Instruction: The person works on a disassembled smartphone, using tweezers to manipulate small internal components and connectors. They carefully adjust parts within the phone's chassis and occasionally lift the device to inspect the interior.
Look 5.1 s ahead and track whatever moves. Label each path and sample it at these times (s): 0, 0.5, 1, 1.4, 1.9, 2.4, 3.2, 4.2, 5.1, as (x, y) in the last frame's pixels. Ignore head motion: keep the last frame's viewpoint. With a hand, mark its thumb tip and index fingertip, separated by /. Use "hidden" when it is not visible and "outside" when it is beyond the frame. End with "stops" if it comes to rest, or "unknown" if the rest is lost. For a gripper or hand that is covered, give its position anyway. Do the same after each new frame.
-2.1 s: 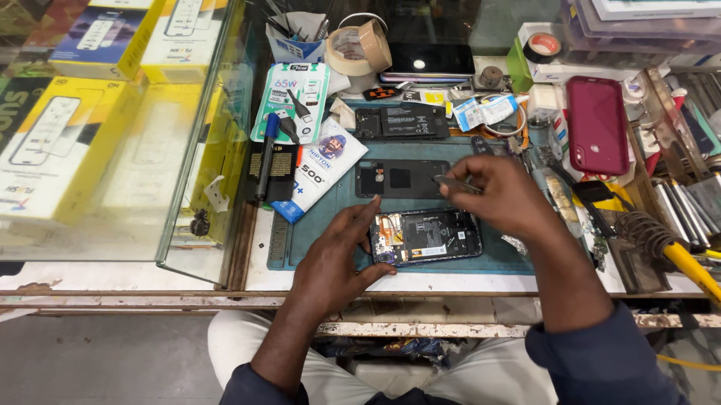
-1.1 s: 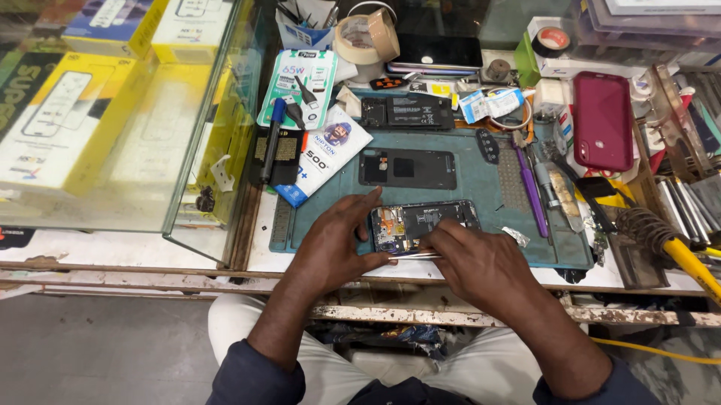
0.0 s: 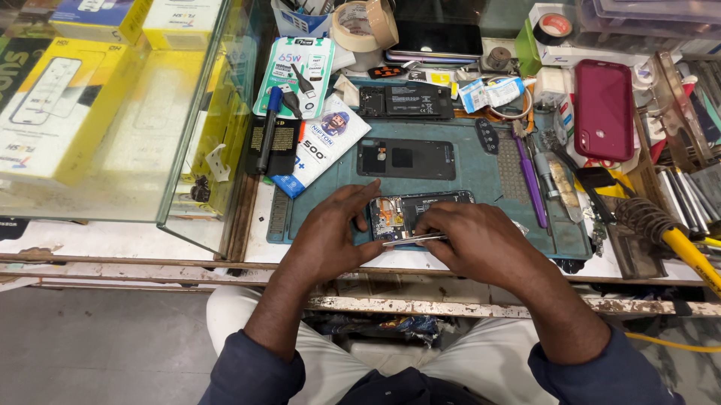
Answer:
metal tweezers: (415, 239) (415, 234) (424, 237) (437, 242) (424, 255) (418, 259) (433, 255) (431, 250) (423, 260)
left hand: (381, 251)/(378, 178) (388, 245)/(377, 180) (393, 246)/(375, 180) (398, 243)/(377, 176) (398, 244)/(377, 177) (399, 242)/(380, 177) (405, 242)/(380, 173) stops
right hand: (430, 248)/(424, 232) (424, 246)/(424, 231) (431, 248)/(428, 233) (447, 253)/(437, 237) (444, 262)/(430, 242) (439, 265)/(421, 245) (434, 252)/(437, 240) (433, 248)/(431, 236) (442, 262)/(429, 242)

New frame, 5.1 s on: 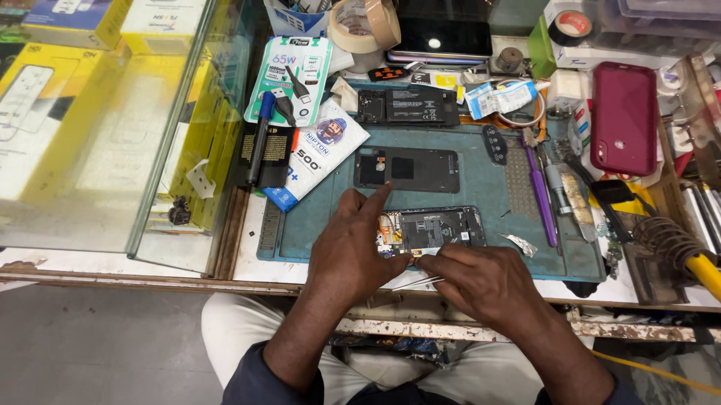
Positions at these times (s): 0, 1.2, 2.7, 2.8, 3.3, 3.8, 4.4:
opened smartphone with exposed battery: (428, 232) (422, 237) (423, 233) (423, 232) (436, 225) (457, 208) (450, 265)
metal tweezers: (420, 282) (412, 281) (407, 279) (410, 276) (460, 234) (504, 223) (509, 296)
left hand: (406, 262)/(382, 182) (382, 273)/(369, 193) (383, 272)/(374, 191) (384, 273)/(374, 191) (395, 258)/(395, 168) (410, 226)/(391, 157) (414, 258)/(426, 258)
right hand: (440, 284)/(426, 263) (433, 283)/(418, 263) (429, 279)/(407, 262) (431, 278)/(410, 259) (448, 271)/(450, 203) (461, 249)/(493, 200) (473, 313)/(513, 252)

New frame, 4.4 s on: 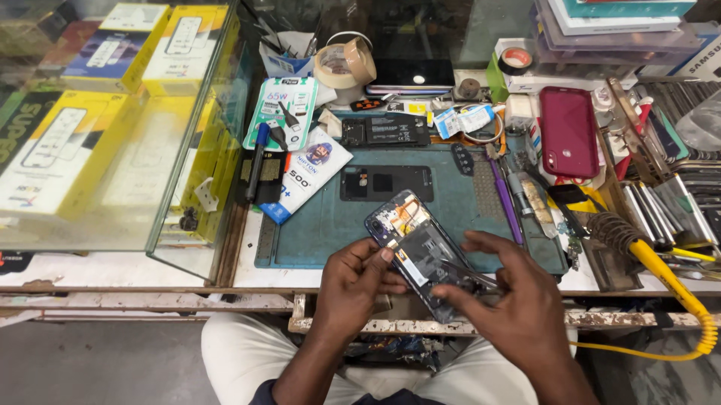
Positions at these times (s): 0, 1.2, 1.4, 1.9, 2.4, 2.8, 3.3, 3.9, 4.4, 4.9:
opened smartphone with exposed battery: (420, 254) (429, 294) (429, 293) (438, 290) (433, 290) (426, 265) (420, 256) (404, 269) (400, 268) (397, 265)
metal tweezers: (471, 276) (477, 333) (473, 331) (454, 311) (434, 288) (417, 270) (413, 264) (456, 211) (429, 213) (447, 205)
left hand: (389, 251)/(401, 252) (396, 285)/(407, 277) (396, 284)/(406, 278) (400, 286)/(410, 261) (418, 294)/(413, 255) (423, 301)/(405, 251) (420, 293)/(392, 244) (392, 284)/(376, 246) (390, 284)/(374, 247) (387, 280)/(372, 247)
right hand: (441, 293)/(471, 239) (443, 322)/(440, 305) (442, 323)/(442, 304) (453, 314)/(448, 295) (462, 281)/(461, 261) (408, 271)/(415, 257) (410, 268)/(411, 254) (442, 216)/(450, 214) (425, 219)/(429, 208) (434, 221)/(431, 208)

